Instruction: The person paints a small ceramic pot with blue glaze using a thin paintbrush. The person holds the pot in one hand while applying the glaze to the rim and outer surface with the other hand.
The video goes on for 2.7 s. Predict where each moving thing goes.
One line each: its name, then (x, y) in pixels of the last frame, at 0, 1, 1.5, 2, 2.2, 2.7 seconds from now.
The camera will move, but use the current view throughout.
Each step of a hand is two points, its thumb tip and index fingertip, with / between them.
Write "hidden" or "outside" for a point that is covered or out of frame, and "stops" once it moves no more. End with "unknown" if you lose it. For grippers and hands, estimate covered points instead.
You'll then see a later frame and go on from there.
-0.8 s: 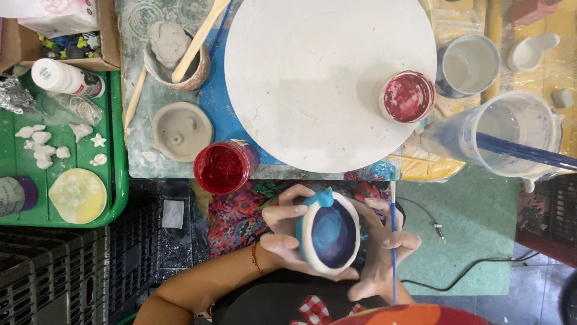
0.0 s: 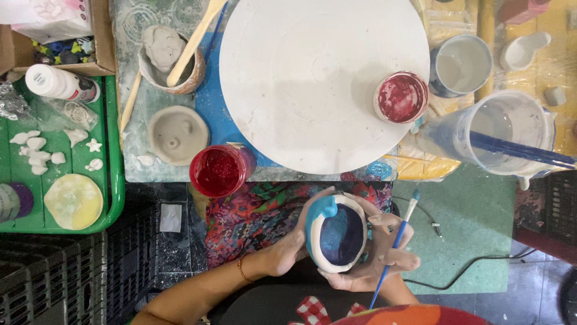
small blue-glazed ceramic pot: (335, 233) (334, 229) (334, 233) (343, 241) (346, 242) (350, 246)
thin blue paintbrush: (394, 249) (448, 197) (445, 211) (447, 227) (433, 218) (433, 204)
left hand: (300, 232)/(329, 192) (310, 239)/(345, 198) (314, 267)/(343, 197) (330, 275)/(349, 205) (332, 277)/(350, 213) (330, 279)/(360, 216)
right hand: (322, 266)/(385, 221) (450, 190)/(445, 192) (439, 197)/(438, 199) (474, 223)/(451, 226) (447, 211)/(427, 216) (424, 199)/(412, 205)

